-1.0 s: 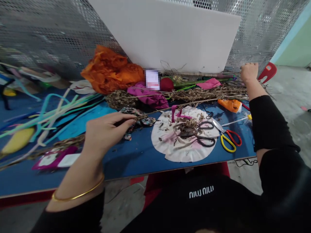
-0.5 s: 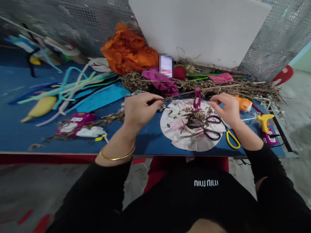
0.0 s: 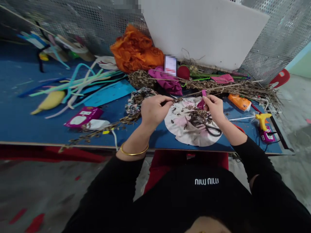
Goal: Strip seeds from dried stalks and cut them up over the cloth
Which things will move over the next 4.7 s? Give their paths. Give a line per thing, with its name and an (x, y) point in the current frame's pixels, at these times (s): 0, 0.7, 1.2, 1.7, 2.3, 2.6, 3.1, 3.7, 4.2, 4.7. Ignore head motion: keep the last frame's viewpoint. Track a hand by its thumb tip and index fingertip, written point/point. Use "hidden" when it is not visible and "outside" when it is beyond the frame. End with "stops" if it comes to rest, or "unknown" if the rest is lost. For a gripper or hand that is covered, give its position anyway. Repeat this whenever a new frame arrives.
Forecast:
long dried stalk: (148, 108) (158, 105) (151, 109) (145, 112) (143, 99) (137, 105) (142, 69) (146, 75) (150, 79) (153, 75)
magenta fabric strip: (203, 100) (213, 91) (211, 82) hidden hidden hidden hidden hidden hidden hidden
left hand: (169, 102)/(173, 101) (178, 101)/(182, 102) (174, 103)/(178, 104) (159, 107)/(162, 108) (138, 99)/(139, 103) (147, 101)/(149, 105) (179, 93)/(177, 94) (204, 86)/(208, 98) (210, 91)/(212, 101) (213, 101)/(204, 108)
right hand: (202, 95)/(205, 102) (206, 83)/(209, 89) (225, 58)/(225, 66) unknown

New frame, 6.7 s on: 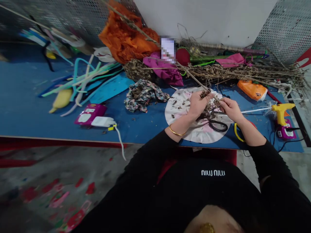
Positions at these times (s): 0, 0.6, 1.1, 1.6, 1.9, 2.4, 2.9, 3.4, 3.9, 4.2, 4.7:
long dried stalk: (158, 44) (168, 31) (133, 34) (141, 40) (140, 32) (137, 51) (139, 39) (132, 52) (134, 56) (136, 56) (139, 54)
handful of dried seed sprigs: (204, 95) (199, 92) (158, 63) (182, 79) (163, 73) (157, 67) (169, 76) (127, 63) (156, 72) (154, 71) (148, 76)
left hand: (216, 92)/(209, 100) (207, 90)/(206, 91) (167, 49)/(169, 60) (184, 60)/(190, 72) (173, 62)/(175, 67) (165, 54)/(166, 63) (167, 65)/(168, 65) (128, 44)/(138, 58) (145, 54)/(156, 63) (141, 51)/(152, 56) (144, 61)/(144, 64)
right hand: (217, 101)/(219, 107) (223, 96)/(224, 103) (229, 97)/(228, 99) (228, 98)/(226, 99) (230, 97)/(228, 97) (229, 97)/(228, 96) (233, 95)/(232, 94) (236, 95)/(235, 94) (233, 96)/(233, 95) stops

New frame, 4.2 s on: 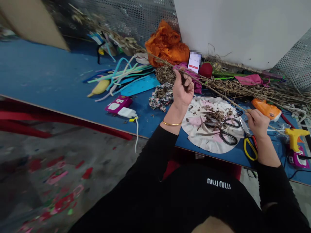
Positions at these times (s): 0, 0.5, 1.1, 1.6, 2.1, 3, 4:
long dried stalk: (174, 67) (174, 65) (174, 70) (175, 70) (169, 73) (171, 75) (168, 72)
handful of dried seed sprigs: (184, 80) (177, 83) (176, 82) (178, 90) (163, 83) hidden (151, 78)
left hand: (179, 64)/(186, 69) (178, 71)/(178, 73) (175, 72)/(173, 73) (181, 81)/(178, 84) (159, 64)/(160, 73) unknown

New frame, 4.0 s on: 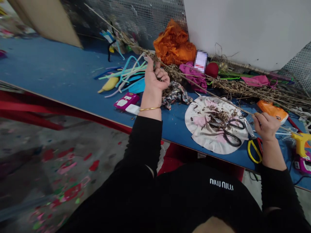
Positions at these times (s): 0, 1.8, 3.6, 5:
long dried stalk: (175, 71) (177, 72) (180, 73) (214, 82)
handful of dried seed sprigs: (158, 76) (157, 71) hidden (151, 32)
left hand: (148, 55)/(154, 63) (154, 64)/(158, 67) unknown
right hand: (252, 116)/(252, 115) (250, 115)/(247, 115) (254, 113)/(252, 114) (263, 147)/(261, 141)

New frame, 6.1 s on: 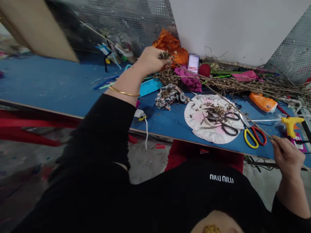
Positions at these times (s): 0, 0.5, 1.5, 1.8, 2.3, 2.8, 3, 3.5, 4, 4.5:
long dried stalk: (221, 96) (259, 96) (247, 81) hidden hidden hidden hidden hidden hidden hidden
handful of dried seed sprigs: hidden hidden (209, 96) (216, 106) (216, 108) (217, 109) (217, 109) (218, 108) (220, 108) (210, 105)
right hand: (270, 140)/(268, 138) (287, 135)/(286, 133) (243, 82)/(246, 79) (213, 107)/(216, 96) (215, 110)/(213, 105) (217, 110)/(214, 107) (217, 110)/(214, 107) (220, 109)/(216, 104) (222, 108)/(220, 110) (226, 107)/(223, 107)

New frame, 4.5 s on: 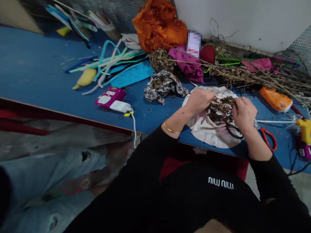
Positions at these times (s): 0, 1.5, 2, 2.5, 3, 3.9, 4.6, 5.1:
scissors with yellow and red handles: (262, 133) (262, 133) (262, 133) (257, 134) (258, 134) (287, 128) (275, 104) (275, 104)
handful of dried seed sprigs: (215, 100) (207, 87) (209, 88) (210, 89) stops
left hand: (215, 97)/(215, 100) (211, 87)/(212, 90) unknown
right hand: (234, 105)/(230, 104) (234, 102)/(232, 100) (259, 129)/(259, 125) (261, 142)/(262, 138) (265, 147)/(264, 140) (280, 131)/(283, 127) (256, 113)/(253, 113) (245, 109)/(236, 102)

